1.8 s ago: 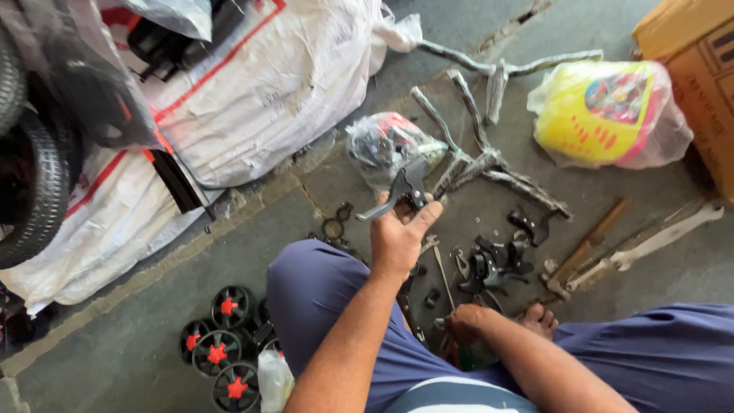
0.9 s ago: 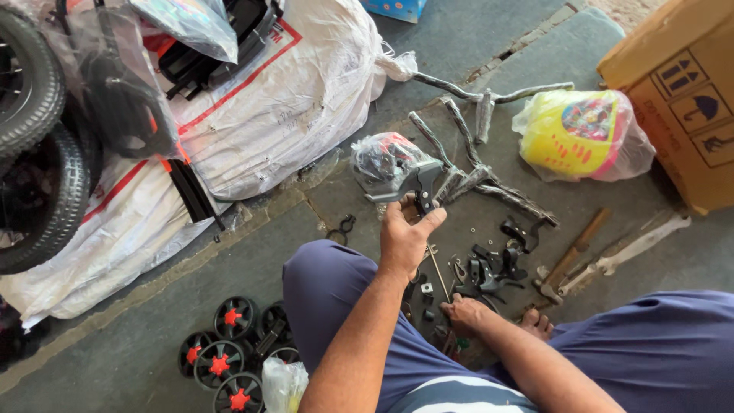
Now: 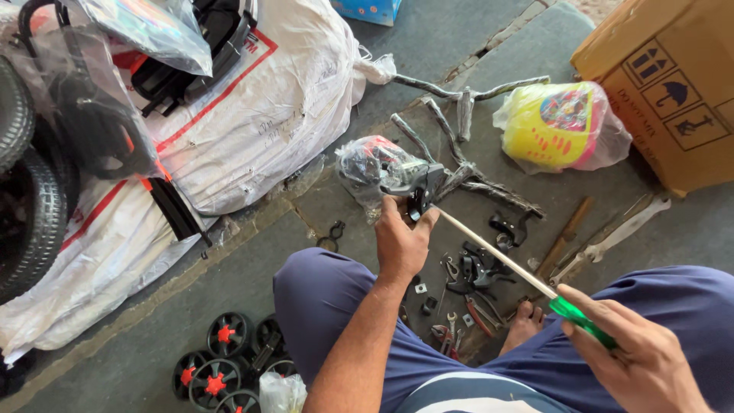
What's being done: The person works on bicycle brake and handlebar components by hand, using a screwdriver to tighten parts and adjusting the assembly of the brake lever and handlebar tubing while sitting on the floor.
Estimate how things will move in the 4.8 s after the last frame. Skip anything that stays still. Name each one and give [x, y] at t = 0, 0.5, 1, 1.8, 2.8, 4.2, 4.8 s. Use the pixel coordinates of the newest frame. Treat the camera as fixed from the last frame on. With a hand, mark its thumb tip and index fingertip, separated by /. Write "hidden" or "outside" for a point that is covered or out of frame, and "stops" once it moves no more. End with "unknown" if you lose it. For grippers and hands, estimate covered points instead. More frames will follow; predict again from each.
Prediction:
green-handled screwdriver: [528, 279] [535, 288] [545, 287] [587, 147] [536, 202] [547, 301] [535, 293]
black and grey brake lever: [420, 189] [435, 197] [430, 198] [368, 233] stops
black and grey brake lever: hidden hidden hidden hidden [414, 183] [442, 200] [435, 204]
left hand: [436, 208]/[414, 199] [438, 216]/[419, 206] [438, 214]/[417, 203] [446, 247]/[444, 237] [427, 214]/[430, 195] [452, 224]/[438, 200] [440, 226]/[427, 204]
right hand: [566, 330]/[565, 284] [574, 332]/[575, 289] [578, 327]/[575, 295] [580, 212]/[582, 195] [556, 241]/[555, 221] [574, 357]/[572, 318] [562, 347]/[557, 311]

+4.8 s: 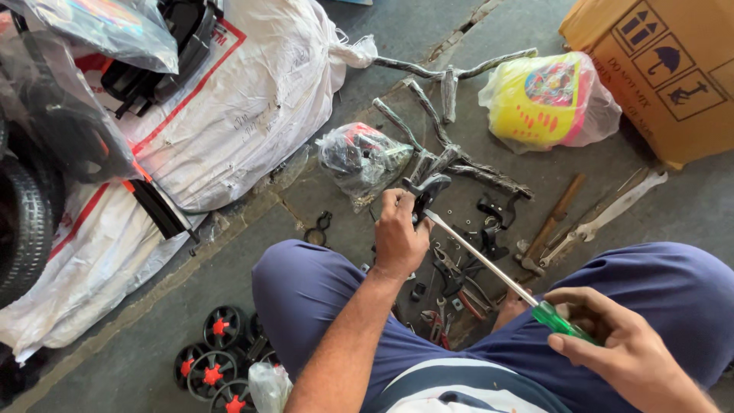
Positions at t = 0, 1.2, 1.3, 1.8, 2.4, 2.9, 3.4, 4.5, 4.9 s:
green-handled screwdriver: [516, 287] [588, 86] [564, 116] [419, 258] [408, 276] stops
black and grey brake lever: hidden [447, 211] [446, 191] [416, 161] [402, 148] [396, 140] [385, 139] [398, 150] [415, 155]
left hand: [430, 217]/[416, 196] [436, 212]/[432, 207] [434, 200]/[426, 190] [401, 176]/[403, 169] [380, 170]/[392, 166] [376, 160]/[387, 155] [369, 163]/[376, 158] [376, 168]/[385, 163] [396, 170]/[402, 167]
right hand: [556, 335]/[552, 299] [569, 180]/[578, 157] [552, 200]/[560, 175] [432, 281]/[431, 260] [459, 255]/[459, 255] [461, 246]/[464, 238] [447, 254]/[456, 246] [437, 219]/[440, 209] [427, 173]/[434, 167]

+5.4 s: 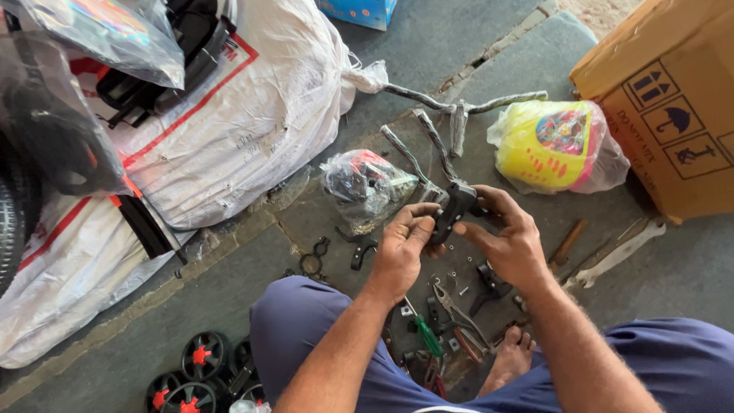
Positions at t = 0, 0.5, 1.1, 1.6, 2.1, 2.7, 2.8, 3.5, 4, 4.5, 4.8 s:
green-handled screwdriver: [419, 321] [419, 321] [419, 321] [419, 321] [419, 321] [419, 321] [419, 321] [410, 320] [463, 282] [529, 311] [539, 321]
black and grey brake lever: [455, 206] [415, 192] [413, 223] [429, 243] [431, 242] [440, 238] [441, 235] [399, 192] [414, 181] [426, 189] [431, 193]
small silver bolt: [452, 227] [414, 209] hidden hidden hidden hidden hidden [411, 212] hidden hidden hidden
left hand: [432, 218]/[439, 208] [410, 220]/[418, 205] [405, 230]/[437, 214] [424, 247]/[453, 230] [426, 243]/[452, 228] [434, 249]/[455, 222] [438, 252]/[457, 223] [417, 222]/[413, 212] [427, 211]/[417, 198] [436, 214]/[421, 199] [441, 217]/[423, 200]
right hand: [455, 225]/[473, 186] [472, 220]/[477, 214] [458, 227]/[463, 219] [464, 251]/[461, 235] [465, 256]/[462, 240] [464, 256]/[460, 233] [466, 254]/[462, 235] [421, 342]/[414, 328] [485, 308]/[488, 280] [580, 368]/[578, 333] [584, 371]/[577, 339]

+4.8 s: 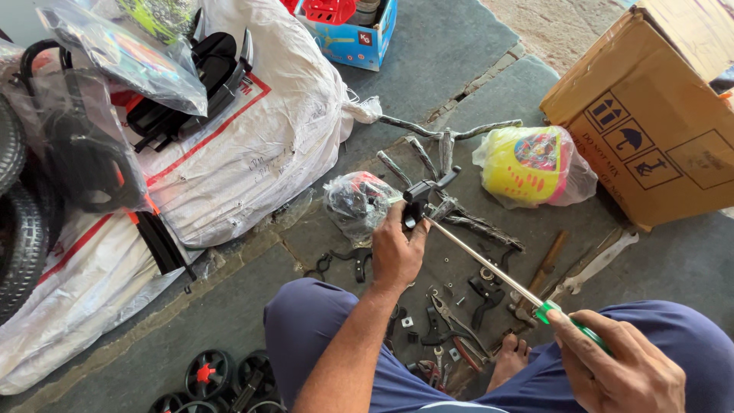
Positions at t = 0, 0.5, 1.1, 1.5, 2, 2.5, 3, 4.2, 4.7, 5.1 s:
green-handled screwdriver: [518, 289] [512, 296] [515, 300] [514, 318] [513, 313] [419, 292] hidden [376, 289] stops
black and grey brake lever: [419, 197] [425, 203] [431, 210] [434, 212] [437, 214] [376, 234] [367, 245] [374, 281] stops
black and grey brake lever: [485, 296] [485, 296] [485, 296] [485, 296] [485, 296] [485, 296] [485, 296] [485, 296] [465, 233] [442, 222]
small silver bolt: hidden hidden hidden hidden hidden hidden hidden [536, 209] [503, 226] [463, 248]
left hand: [429, 218]/[411, 205] [427, 223]/[414, 203] [429, 231]/[418, 210] [430, 235]/[421, 216] [432, 235]/[424, 217] [379, 249]/[368, 248] [380, 256]/[361, 252] [466, 283]/[472, 274] [470, 249]/[451, 235] [455, 249]/[434, 228]
right hand: [563, 339]/[553, 309] [546, 353]/[551, 318] [558, 354]/[567, 329] [549, 353]/[539, 331] [555, 352]/[549, 327] [433, 314]/[432, 289] [453, 300]/[451, 297] [545, 218]/[536, 212] [517, 231]/[513, 229] [470, 253]/[467, 243]

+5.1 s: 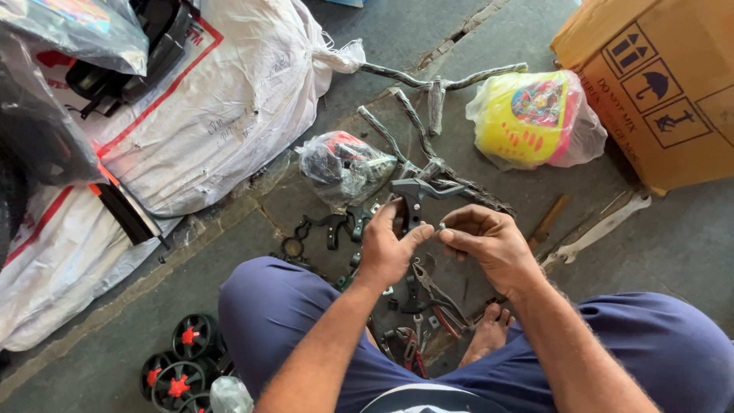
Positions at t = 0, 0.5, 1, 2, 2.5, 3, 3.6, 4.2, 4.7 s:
black and grey brake lever: [413, 201] [430, 207] [436, 209] [423, 200] [427, 202] [426, 212] [432, 204] [437, 201] [436, 207]
left hand: [432, 228]/[412, 203] [438, 230]/[418, 200] [440, 236]/[423, 205] [407, 208]/[413, 207] [414, 211]/[417, 210] [416, 211]/[416, 209] [423, 219]/[419, 216] [442, 239]/[442, 215] [436, 236]/[425, 211]

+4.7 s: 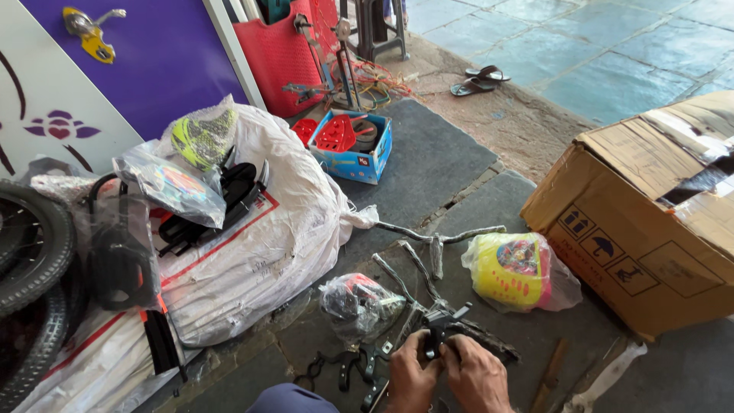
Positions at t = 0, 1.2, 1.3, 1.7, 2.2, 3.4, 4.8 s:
green-handled screwdriver: hidden hidden hidden hidden hidden [436, 366] outside
black and grey brake lever: [438, 329] [412, 306] [410, 306] [413, 299] [349, 285] [373, 290] [401, 302]
left hand: [441, 357]/[429, 333] [424, 323]/[414, 322] [422, 323]/[413, 322] [425, 315]/[415, 309] [368, 295]/[364, 293] [391, 302]/[380, 299] [412, 317]/[395, 306]
right hand: [442, 348]/[449, 342] [393, 336]/[395, 333] [395, 337]/[397, 334] [412, 365]/[412, 359] [441, 400]/[449, 391] [432, 359]/[442, 351] outside

